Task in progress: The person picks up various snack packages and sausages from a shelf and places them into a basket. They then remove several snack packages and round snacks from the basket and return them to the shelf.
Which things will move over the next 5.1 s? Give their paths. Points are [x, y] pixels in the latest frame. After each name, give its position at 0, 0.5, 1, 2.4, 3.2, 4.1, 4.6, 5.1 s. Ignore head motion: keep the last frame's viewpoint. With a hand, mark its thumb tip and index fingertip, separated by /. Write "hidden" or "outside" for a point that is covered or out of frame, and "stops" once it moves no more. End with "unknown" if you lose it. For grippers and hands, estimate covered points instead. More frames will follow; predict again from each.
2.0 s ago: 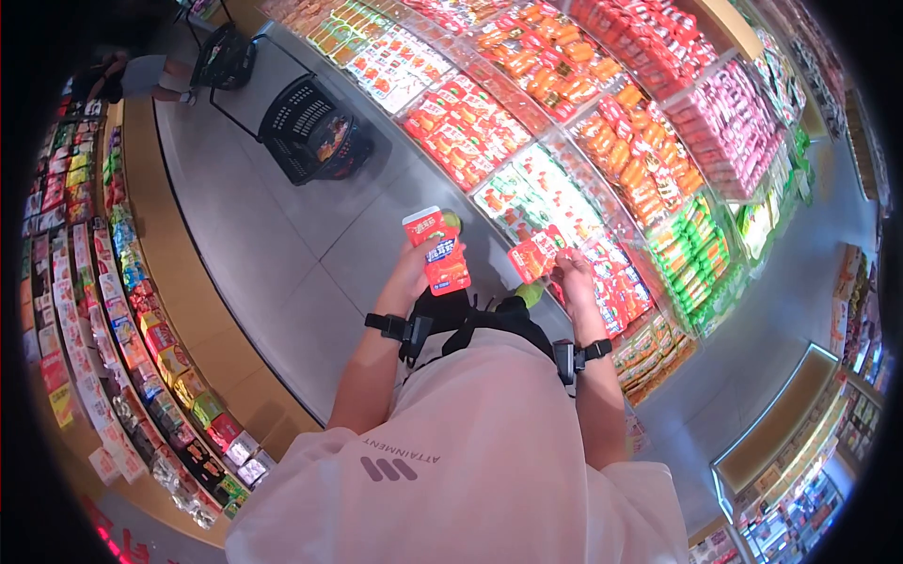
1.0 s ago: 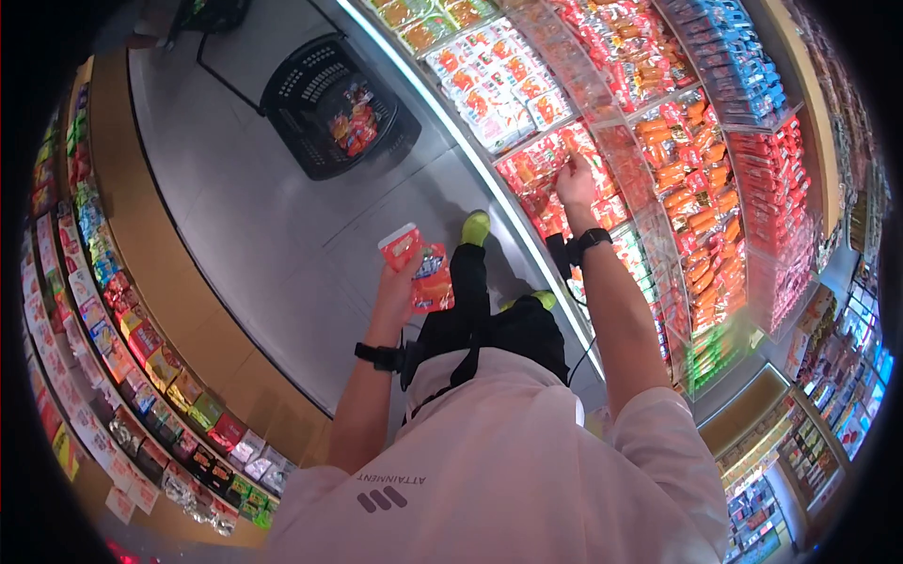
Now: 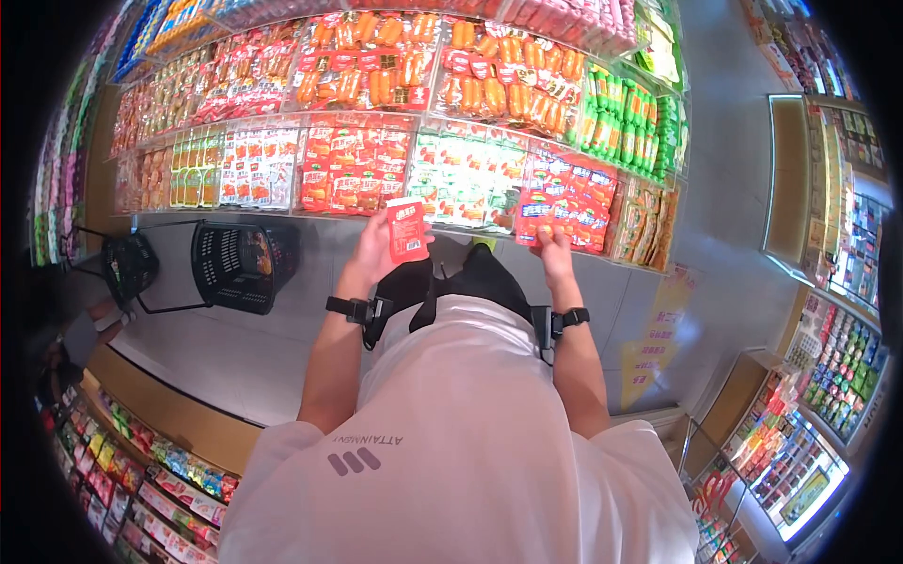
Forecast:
red sausage packet with blue label: [539, 223] [604, 226] [584, 236] hidden hidden hidden hidden hidden
red sausage packet with white top edge: [406, 231] [493, 233] [541, 224] [492, 253] [334, 214] [357, 170] hidden hidden
left hand: [386, 207]/[422, 212] [475, 207]/[500, 211] [543, 221]/[538, 201] [485, 270]/[483, 251] [299, 263]/[300, 256] [312, 331]/[315, 330] [295, 371]/[299, 368] [224, 355]/[228, 352]
right hand: [538, 228]/[538, 224] [600, 233]/[607, 228] [587, 245]/[596, 232] [502, 231]/[503, 233] [339, 211]/[347, 214] [359, 173]/[360, 150] [350, 209]/[354, 193] [232, 274]/[234, 265]

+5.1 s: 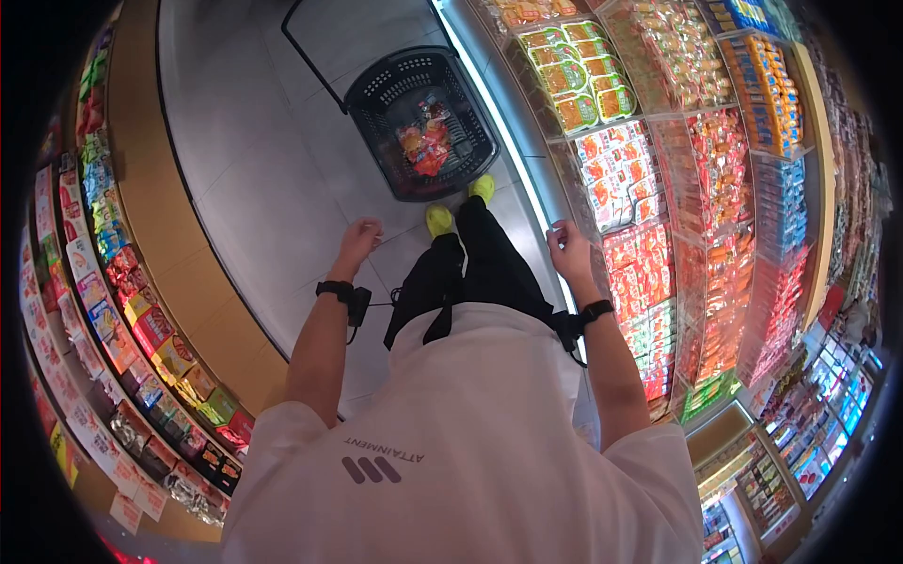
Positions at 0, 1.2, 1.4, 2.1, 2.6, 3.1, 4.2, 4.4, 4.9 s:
round golden snack in clear wrapper: hidden [410, 143] [414, 138] [285, 114] [254, 268] [150, 230] outside outside outside
round golden snack in clear wrapper: hidden hidden hidden [270, 134] [231, 244] [133, 241] outside outside outside
black wheeled shopping basket: [420, 124] [407, 129] [408, 126] [404, 106] stops
left hand: [378, 227]/[379, 225] [384, 155]/[380, 149] [385, 152]/[380, 148] [258, 97]/[298, 84] [202, 225]/[231, 211] [119, 216]/[125, 218] outside outside outside
right hand: [550, 233]/[557, 228] [408, 147]/[411, 124] [412, 144]/[421, 136] [265, 182]/[267, 134] [236, 288]/[279, 237] [155, 237]/[147, 232] outside outside outside

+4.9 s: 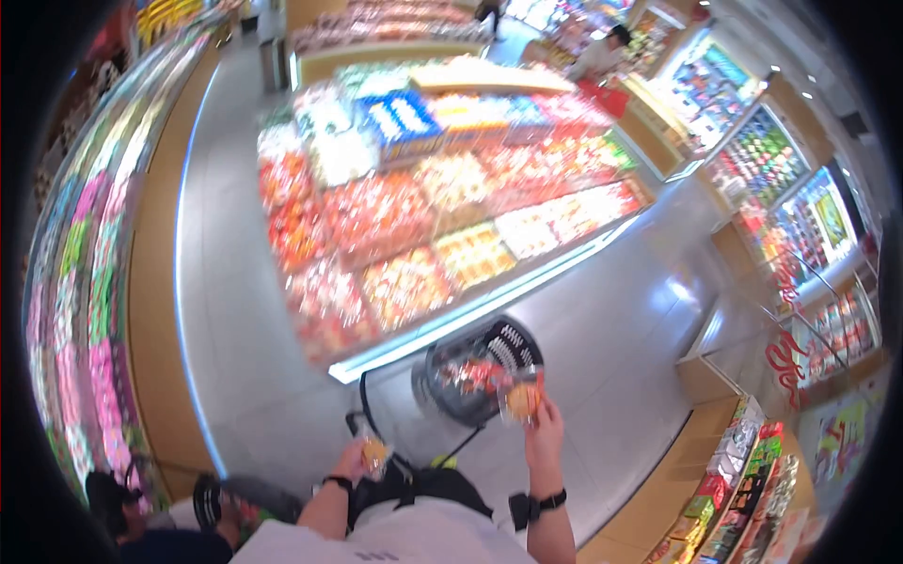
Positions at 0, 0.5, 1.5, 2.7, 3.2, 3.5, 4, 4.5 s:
round golden snack in clear wrapper: [522, 400] [564, 438] [473, 319] [404, 286] [393, 299] [391, 302] stops
round golden snack in clear wrapper: [374, 454] [452, 445] [414, 351] [383, 297] [357, 315] [359, 299] [390, 283] [410, 276]
left hand: [365, 438]/[374, 439] [453, 432]/[457, 440] [429, 339]/[422, 351] [382, 286]/[382, 288] [350, 307]/[352, 304] [346, 292]/[354, 290] [386, 275]/[386, 273] [400, 287]/[401, 289]
right hand: [543, 402]/[538, 392] [583, 447]/[580, 439] [488, 319]/[487, 318] [409, 285]/[411, 284] [404, 304]/[403, 295] [397, 300]/[392, 292] [463, 334]/[464, 334] [481, 369]/[479, 369]

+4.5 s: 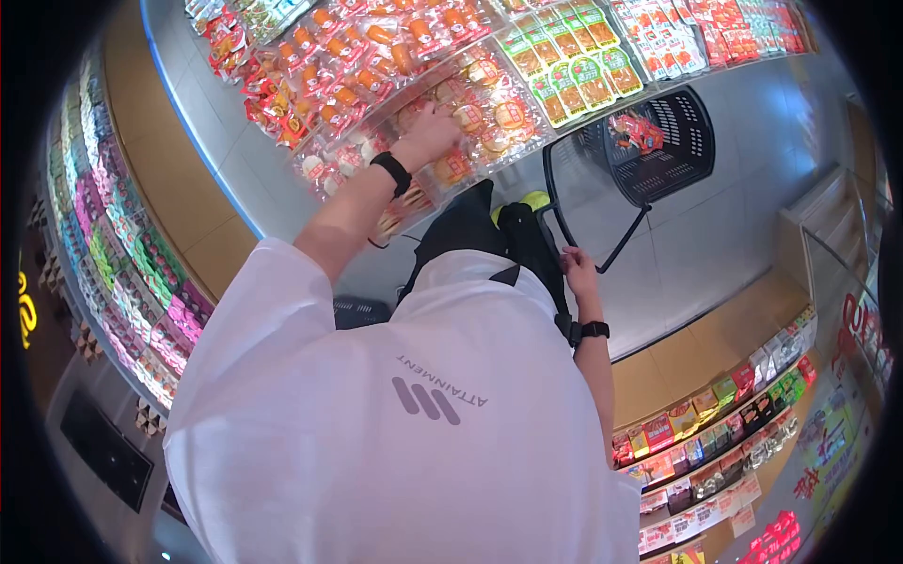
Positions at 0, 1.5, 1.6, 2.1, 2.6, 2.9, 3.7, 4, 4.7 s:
black wheeled shopping basket: [653, 144] [669, 163] [664, 161] [634, 155] [629, 157] [622, 160] [617, 154] [627, 156] [627, 156]
red sausage packet with blue label: hidden hidden hidden [635, 132] [638, 132] [629, 127] [644, 143] [736, 194] [803, 314]
red sausage packet with blue label: hidden hidden hidden hidden hidden hidden hidden [724, 189] [819, 305]
red sausage packet with blue label: hidden hidden hidden hidden hidden hidden [643, 163] [730, 220] [785, 336]
left hand: [449, 147]/[452, 146] [546, 249]/[518, 229] [528, 262]/[507, 244] [532, 309]/[519, 309] [537, 307]/[520, 304] [525, 316]/[510, 314] [552, 300]/[536, 305] [692, 277]/[667, 258] [799, 319]/[796, 294]
right hand: [567, 256]/[565, 251] [697, 278]/[697, 272] [697, 244]/[697, 235] [642, 144]/[638, 122] [648, 150]/[647, 146] [631, 130]/[631, 122] [643, 149]/[642, 147] [738, 197]/[731, 188] [803, 321]/[810, 307]

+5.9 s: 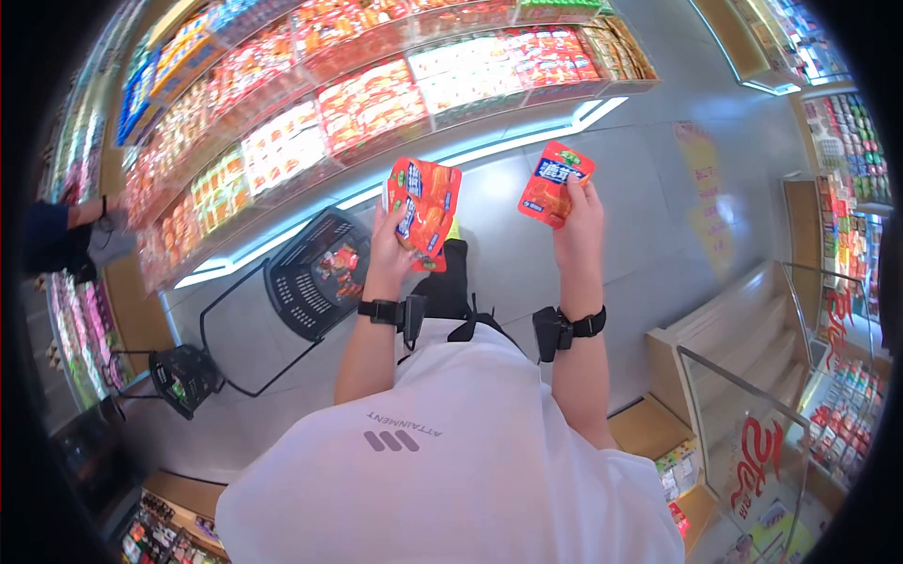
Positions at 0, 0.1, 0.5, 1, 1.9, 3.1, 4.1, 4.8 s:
red sausage packet with blue label: [556, 183] [566, 142] [581, 94] [574, 68] hidden hidden hidden hidden
red sausage packet with blue label: [427, 190] [459, 131] [483, 64] [510, 23] [580, 33] hidden hidden hidden
red sausage packet with blue label: [419, 233] [447, 170] [469, 93] [516, 43] [541, 52] [561, 56] [552, 64] [547, 53]
red sausage packet with white lettering: hidden hidden hidden hidden hidden [571, 6] [582, 45] [574, 59]
red sausage packet with white lettering: hidden hidden hidden [481, 27] [515, 28] [548, 32] [533, 40] [535, 33]
left hand: [406, 206]/[399, 186] [436, 141]/[431, 126] [456, 69]/[444, 64] [499, 27]/[473, 29] [527, 33]/[497, 31] [551, 41]/[535, 32] [538, 49]/[522, 42] [539, 40]/[526, 37]
right hand: [572, 177]/[566, 170] [580, 133]/[574, 132] [591, 88]/[594, 88] [575, 62]/[576, 64] [590, 52]/[603, 54] [585, 11]/[582, 11] [591, 44]/[583, 40] [573, 55]/[572, 55]

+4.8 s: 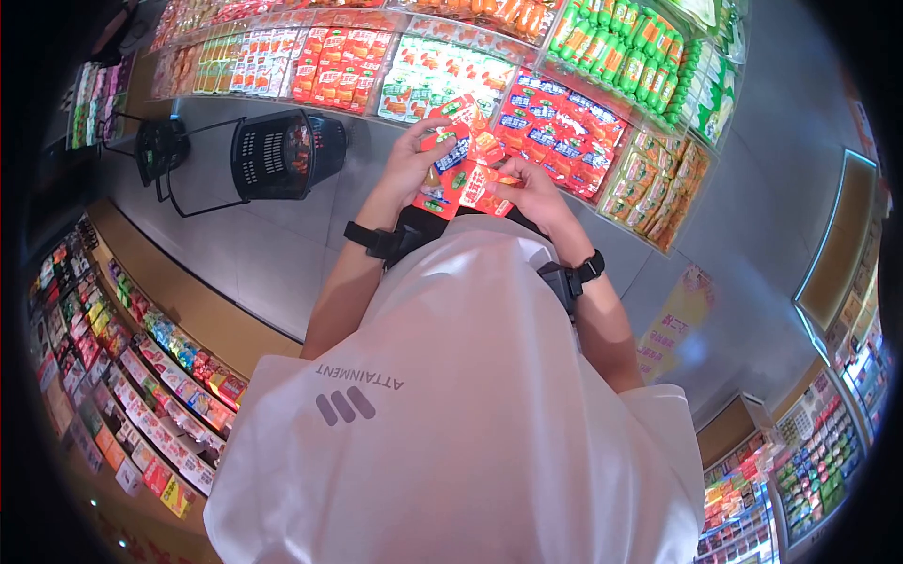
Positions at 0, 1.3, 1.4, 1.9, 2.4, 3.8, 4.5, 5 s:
red sausage packet with blue label: [449, 166] [465, 167] [466, 169] [594, 143] [579, 127] hidden hidden hidden
red sausage packet with white lettering: [487, 190] [528, 228] [514, 227] [612, 193] [556, 171] [513, 157] [182, 284] hidden
red sausage packet with white lettering: [468, 127] [463, 103] [478, 107] [453, 135] [435, 155] [380, 164] [177, 297] [185, 322]
small brown wrapped sausage: [432, 178] [440, 155] [447, 156] [427, 180] [412, 199] hidden hidden hidden
left hand: [452, 144]/[452, 124] [448, 125]/[447, 97] [459, 127]/[457, 97] [436, 151]/[447, 127] [421, 172]/[429, 149] [375, 180]/[378, 164] [177, 309]/[183, 304] [189, 333]/[193, 327]
right hand: [488, 185]/[495, 181] [488, 186]/[487, 177] [478, 185]/[476, 180] [611, 145]/[612, 138] [571, 138]/[605, 133] [511, 104]/[533, 137] [181, 284]/[184, 280] [184, 319]/[186, 313]

